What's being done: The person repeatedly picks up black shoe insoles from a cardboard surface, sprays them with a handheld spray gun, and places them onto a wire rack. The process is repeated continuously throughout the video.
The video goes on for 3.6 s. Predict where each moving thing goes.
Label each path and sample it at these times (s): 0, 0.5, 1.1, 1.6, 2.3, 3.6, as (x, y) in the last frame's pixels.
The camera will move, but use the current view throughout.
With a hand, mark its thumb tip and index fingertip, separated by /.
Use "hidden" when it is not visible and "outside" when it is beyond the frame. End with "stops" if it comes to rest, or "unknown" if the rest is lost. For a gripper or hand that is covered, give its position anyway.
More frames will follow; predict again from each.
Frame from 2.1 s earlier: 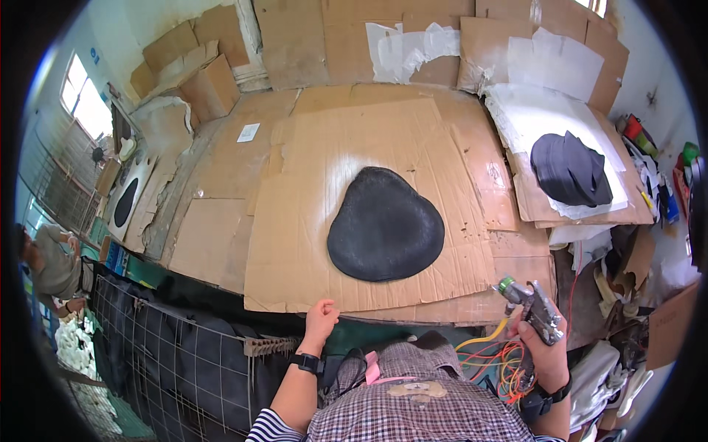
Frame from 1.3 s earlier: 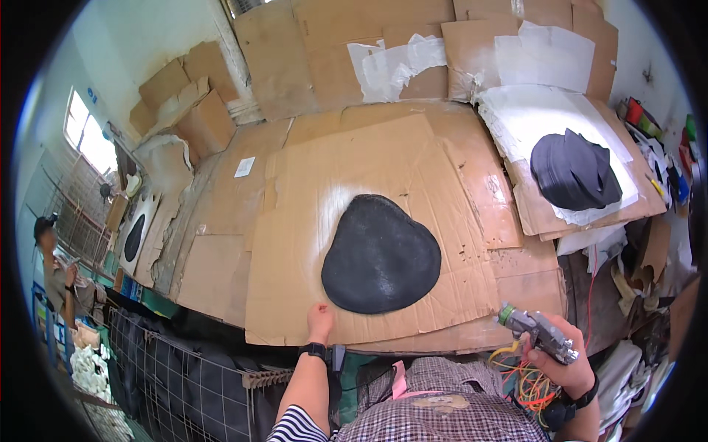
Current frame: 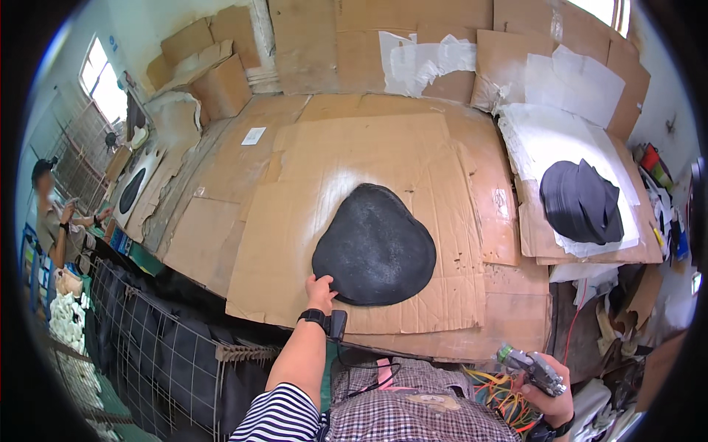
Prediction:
metal spray gun: (534, 370) (517, 339) (393, 348) (323, 360) (411, 369) (511, 395)
black pear-shaped insole sheet: (373, 248) (364, 206) (130, 332) (97, 394) (131, 411) (131, 411)
left hand: (330, 279)/(323, 272) (323, 188)/(315, 168) (115, 300)/(108, 299) (123, 393)/(121, 395) (157, 338)/(160, 336) (254, 309)/(255, 307)
right hand: (523, 387)/(528, 356) (503, 358)/(507, 330) (392, 368)/(380, 346) (329, 382)/(328, 370) (403, 393)/(406, 361) (493, 411)/(508, 382)

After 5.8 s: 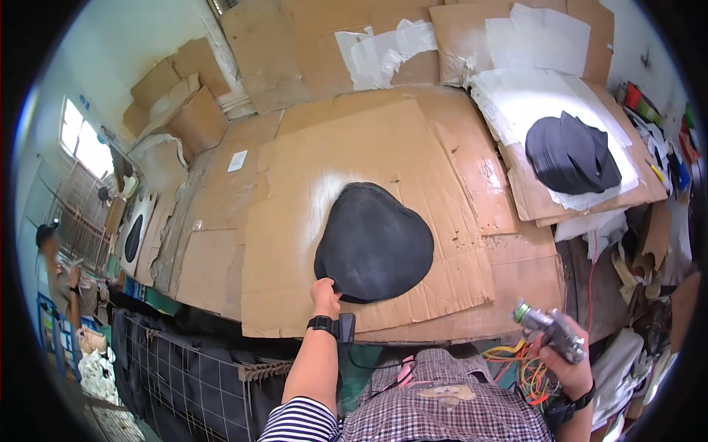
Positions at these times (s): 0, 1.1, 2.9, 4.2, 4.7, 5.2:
metal spray gun: (552, 330) (381, 322) (468, 324) (507, 368) (501, 396) (522, 362)
black pear-shaped insole sheet: (374, 244) (184, 374) (223, 407) stops
left hand: (333, 278)/(333, 276) (194, 419)/(186, 413) unknown
right hand: (541, 352)/(546, 317) (393, 344)/(372, 324) (458, 342)/(458, 318) (486, 389)/(496, 354) (484, 417)/(492, 379) (506, 381)/(516, 346)

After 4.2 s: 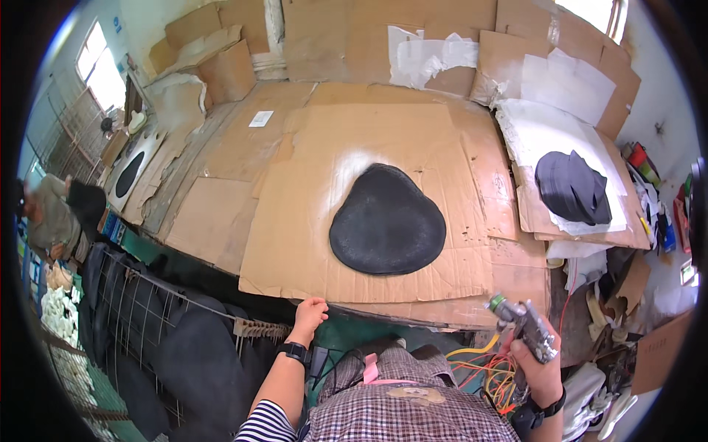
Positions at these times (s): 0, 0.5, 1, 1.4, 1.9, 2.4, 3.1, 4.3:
metal spray gun: (528, 326) (518, 357) (535, 328) (533, 334) (536, 329) (546, 312) (545, 311) (427, 298)
black pear-shaped insole sheet: (387, 222) (387, 222) (387, 222) (387, 222) (387, 222) (387, 222) (387, 223) (153, 233)
left hand: (324, 306)/(325, 302) (326, 311)/(326, 308) (325, 310)/(326, 307) (328, 280)/(328, 278) (337, 260)/(331, 254) (338, 256)/(337, 255) (349, 254)/(340, 245) (116, 223)/(107, 224)
right hand: (512, 343)/(517, 316) (504, 376)/(509, 342) (522, 343)/(529, 315) (523, 350)/(525, 322) (527, 348)/(528, 322) (536, 329)/(539, 300) (537, 327)/(536, 303) (425, 319)/(418, 297)

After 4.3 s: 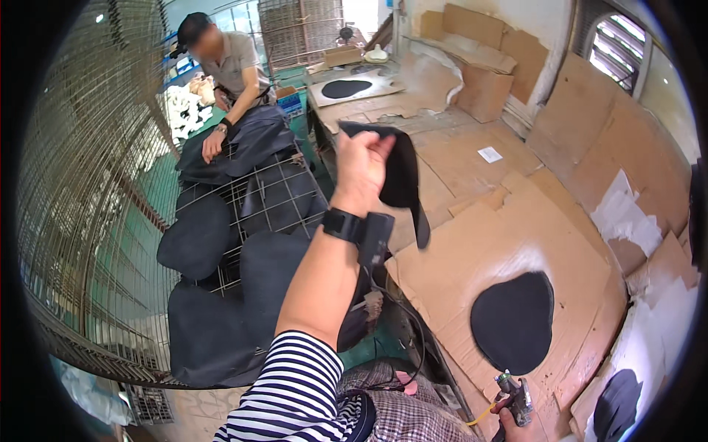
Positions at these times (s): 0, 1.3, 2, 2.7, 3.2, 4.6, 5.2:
metal spray gun: (515, 398) (489, 395) (468, 374) (509, 395) outside outside outside
black pear-shaped insole sheet: (398, 175) (286, 188) (288, 201) (282, 197) stops
left hand: (373, 132)/(363, 124) (280, 204)/(282, 207) (255, 203)/(255, 204) (300, 208)/(298, 204) (454, 300)/(456, 292) (438, 308)/(441, 305) (459, 309)/(461, 305)
right hand: (501, 409)/(510, 392) (478, 404)/(482, 392) (452, 389)/(465, 367) (501, 402)/(506, 386) outside outside outside

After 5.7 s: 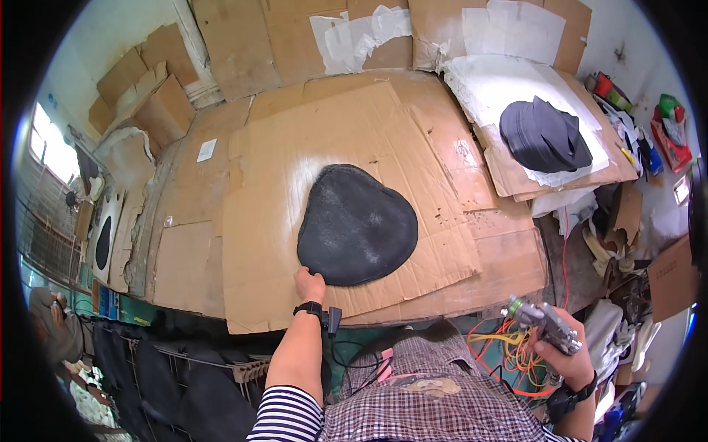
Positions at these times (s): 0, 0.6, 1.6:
black pear-shaped insole sheet: (355, 227) (356, 224) (242, 239)
left hand: (314, 275)/(307, 270) (317, 268)/(315, 264) (178, 228)/(175, 214)

